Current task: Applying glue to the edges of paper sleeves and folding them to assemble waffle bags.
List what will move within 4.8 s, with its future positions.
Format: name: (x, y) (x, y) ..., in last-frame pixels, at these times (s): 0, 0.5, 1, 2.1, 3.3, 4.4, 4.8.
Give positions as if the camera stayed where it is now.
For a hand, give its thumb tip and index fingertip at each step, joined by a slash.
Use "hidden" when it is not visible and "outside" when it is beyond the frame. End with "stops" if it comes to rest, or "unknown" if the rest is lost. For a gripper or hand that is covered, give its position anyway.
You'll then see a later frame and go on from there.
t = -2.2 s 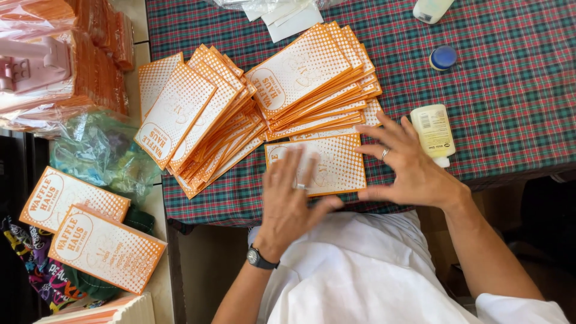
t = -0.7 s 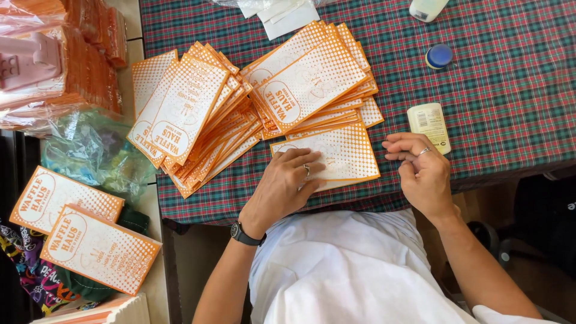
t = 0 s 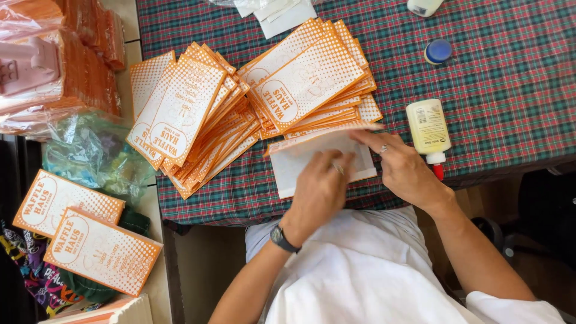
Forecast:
glue bottle with red nozzle: (428, 129) (428, 129) (428, 129) (411, 132) (410, 123) (415, 163) (343, 183)
orange and white paper waffle sleeve: (322, 162) (320, 157) (320, 157) (323, 151) (322, 149) (317, 145) (315, 138)
left hand: (348, 168)/(354, 156) (357, 149)/(353, 134) (366, 186)/(358, 128) (364, 188)/(347, 121) (361, 200)/(348, 123) (343, 183)/(346, 129) (333, 150)/(345, 138)
right hand: (383, 149)/(347, 130) (377, 179)/(374, 181) (373, 175)/(371, 161) (393, 144)/(415, 127) (394, 134)/(415, 116) (403, 177)/(420, 160) (327, 194)/(337, 174)

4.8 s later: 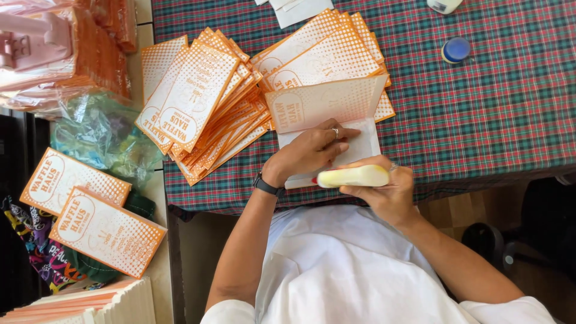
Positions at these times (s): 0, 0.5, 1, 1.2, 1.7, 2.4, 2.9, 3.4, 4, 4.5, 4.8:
glue bottle with red nozzle: (353, 177) (421, 130) (441, 120) stops
orange and white paper waffle sleeve: (328, 131) (325, 130) (341, 149) (341, 149) (337, 148) (334, 147) (333, 148) (332, 148) (334, 148) (330, 150) (330, 151)
left hand: (345, 144)/(357, 132) (353, 150)/(358, 143) (380, 204)/(376, 197) (352, 221)/(346, 219) (309, 188)/(318, 179) (302, 186)/(311, 179) (303, 184)/(309, 177) (304, 184)/(306, 176) (331, 171)/(320, 178) (307, 150)/(307, 123) (286, 153)/(279, 128)
right hand: (337, 188)/(348, 168) (421, 143)/(450, 111) (451, 116)/(473, 82) (465, 114)/(464, 108) (383, 177)/(381, 169) (380, 171)/(376, 173) (377, 174)/(376, 175) (379, 164)/(377, 162) (379, 172)/(374, 126) (379, 173)/(369, 121) (379, 175)/(368, 124)

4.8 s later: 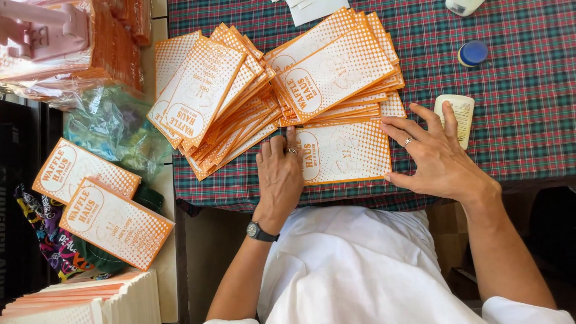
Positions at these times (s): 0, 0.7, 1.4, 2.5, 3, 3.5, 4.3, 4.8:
orange and white paper waffle sleeve: (340, 152) (322, 182) (209, 87) stops
orange and white paper waffle sleeve: (336, 72) (339, 86) (354, 159) (347, 161) (340, 151) (339, 148) (342, 151) (346, 153)
left hand: (295, 153)/(289, 128) (294, 185)/(311, 179) (343, 197)/(338, 151) (381, 193)/(393, 185) (354, 153)/(357, 158) (353, 148)/(350, 152) (347, 152)/(352, 152) (310, 167)/(315, 170)
right hand: (389, 178)/(380, 126) (373, 100)/(346, 86) (413, 185)/(400, 141) (403, 161)/(371, 144) (456, 143)/(493, 114) (390, 169)/(388, 164) (378, 177)/(364, 171) (355, 185)/(349, 176)

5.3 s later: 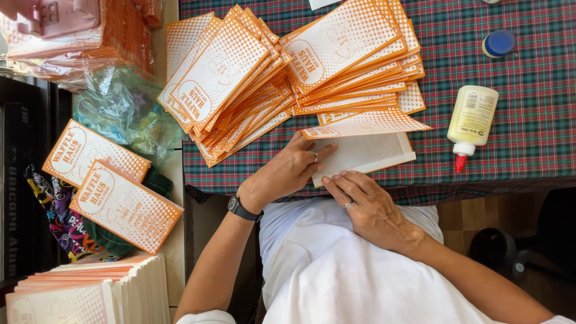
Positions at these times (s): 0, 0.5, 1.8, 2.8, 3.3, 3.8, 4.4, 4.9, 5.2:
left hand: (329, 165)/(334, 155) (326, 185)/(337, 145) (329, 189)/(337, 145) (332, 189)/(337, 149) (330, 188)/(355, 154) (334, 186)/(360, 175) (325, 180)/(350, 173) (321, 181)/(345, 166) (320, 182)/(345, 166)
right hand: (340, 197)/(323, 182) (342, 197)/(322, 184) (343, 195)/(323, 182) (378, 186)/(368, 170) (390, 187)/(386, 164) (398, 185)/(427, 153) (345, 197)/(344, 175) (334, 217)/(318, 185) (343, 209)/(331, 177)

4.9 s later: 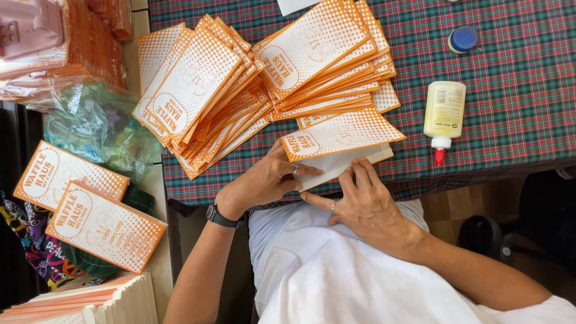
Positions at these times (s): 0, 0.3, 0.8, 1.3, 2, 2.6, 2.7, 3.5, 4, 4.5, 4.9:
glue bottle with red nozzle: (444, 112) (444, 112) (444, 112) (444, 112) (444, 112) (444, 112) (444, 112) (449, 110) (430, 123) (425, 115) (442, 151)
orange and white paper waffle sleeve: (342, 145) (343, 145) (342, 143) (343, 145) (343, 145) (344, 145) (343, 144) (332, 133) stops
left hand: (304, 186)/(326, 169) (303, 187)/(326, 169) (309, 186)/(331, 179) (308, 185)/(331, 181) (306, 184)/(331, 177) (303, 172)/(321, 165) (306, 168)/(317, 145) (368, 157)/(358, 118) (373, 174)/(362, 117) (369, 183)/(361, 116) (372, 178)/(361, 115)
right hand: (320, 221)/(301, 190) (328, 212)/(314, 181) (335, 212)/(309, 188) (382, 186)/(390, 158) (330, 202)/(324, 178) (323, 207)/(297, 196) (330, 204)/(309, 189) (437, 127)/(450, 101) (414, 137)/(437, 120) (406, 126)/(430, 113) (428, 165)/(447, 145)

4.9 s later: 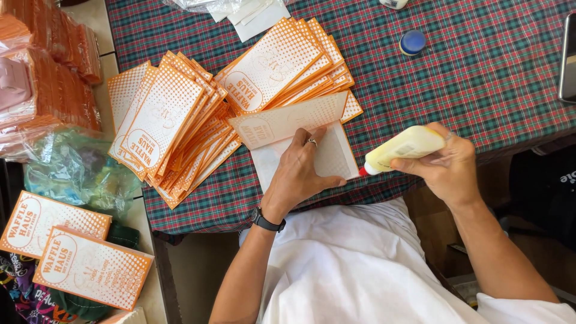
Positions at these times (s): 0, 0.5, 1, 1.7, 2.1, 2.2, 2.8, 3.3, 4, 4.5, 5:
glue bottle with red nozzle: (403, 150) (388, 157) (299, 192) (402, 100) stops
orange and white paper waffle sleeve: (298, 141) (294, 140) (287, 138) (292, 135) (295, 140) (295, 141) (303, 159) stops
left hand: (343, 184)/(323, 126) (325, 176)/(321, 129) (306, 134)/(314, 159) (333, 159)/(324, 157) (341, 162)/(330, 153) (340, 164)/(329, 156) (302, 203)/(303, 205) (283, 190)/(287, 180) (278, 185)/(284, 177) stops
right hand: (393, 164)/(408, 144) (376, 169)/(394, 152) (291, 202)/(299, 185) (405, 98)/(415, 66) (353, 109)/(332, 73) (354, 110)/(328, 87) (367, 146)/(364, 141) (347, 177)/(342, 178) (347, 180)/(341, 181) (346, 179)/(341, 180) (346, 170)/(342, 172)

